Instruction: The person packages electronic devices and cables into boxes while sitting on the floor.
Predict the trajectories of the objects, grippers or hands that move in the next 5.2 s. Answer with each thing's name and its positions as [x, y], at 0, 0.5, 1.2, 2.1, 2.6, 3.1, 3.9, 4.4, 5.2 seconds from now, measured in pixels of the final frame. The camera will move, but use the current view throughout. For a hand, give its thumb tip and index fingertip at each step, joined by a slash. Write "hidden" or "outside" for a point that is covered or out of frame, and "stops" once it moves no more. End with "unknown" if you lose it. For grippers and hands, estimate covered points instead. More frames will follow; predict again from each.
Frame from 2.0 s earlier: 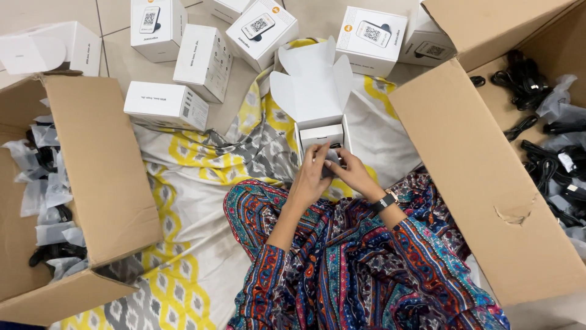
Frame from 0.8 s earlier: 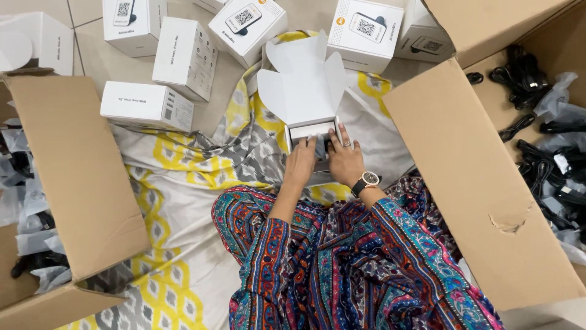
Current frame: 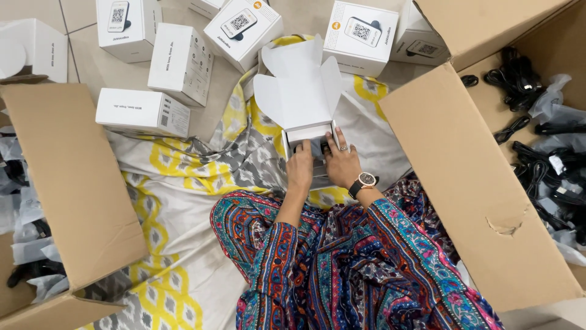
white JioVoiceBox product box: [309, 145] [309, 145] [308, 149] [315, 142] [316, 151] [320, 149] [325, 149] [322, 156] [316, 142]
left hand: [313, 156]/[307, 145] [312, 171]/[302, 164] [305, 147]/[289, 130] [278, 99]/[271, 112] [290, 156]/[283, 144] [290, 161]/[284, 149] [297, 168]/[294, 163] [299, 164]/[286, 145] [310, 153]/[285, 141]
right hand: [327, 161]/[326, 150] [323, 159]/[325, 138] [328, 167]/[321, 145] [333, 95]/[356, 88] [335, 155]/[337, 152] [340, 155]/[337, 149] [343, 156]/[341, 149] [342, 154]/[341, 145] [330, 149]/[345, 130]

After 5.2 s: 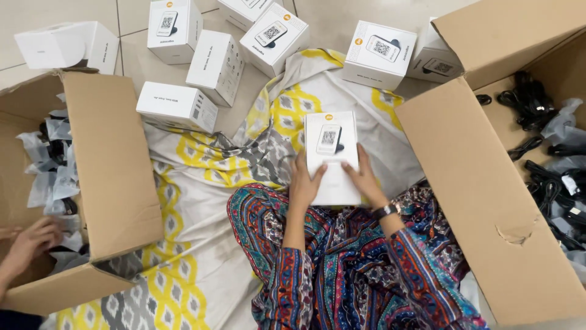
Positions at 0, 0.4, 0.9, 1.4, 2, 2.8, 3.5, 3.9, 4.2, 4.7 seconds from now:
white JioVoiceBox product box: [331, 158] [328, 160] [328, 156] [325, 124] [320, 115] [333, 125] outside outside outside outside
left hand: [326, 167]/[302, 155] [325, 177]/[314, 172] [321, 174]/[308, 165] [312, 97]/[295, 117] [293, 123]/[300, 98] [318, 147]/[296, 126] outside outside outside [552, 262]/[569, 229]
right hand: [344, 165]/[358, 148] [347, 171]/[346, 169] [354, 178]/[352, 163] [353, 103]/[343, 119] [345, 95]/[348, 98] [342, 144]/[358, 121] outside outside outside outside

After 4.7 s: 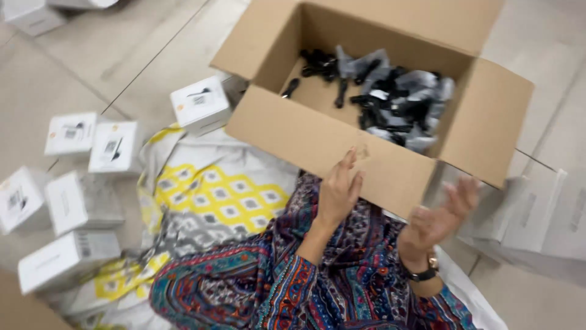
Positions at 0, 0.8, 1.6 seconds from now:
white JioVoiceBox product box: [201, 105] [201, 105] [219, 188]
left hand: [362, 173]/[350, 147] [190, 133]/[173, 133] [219, 210]/[224, 206]
right hand: [423, 205]/[446, 185] [216, 117]/[234, 99] [227, 161]/[232, 155]

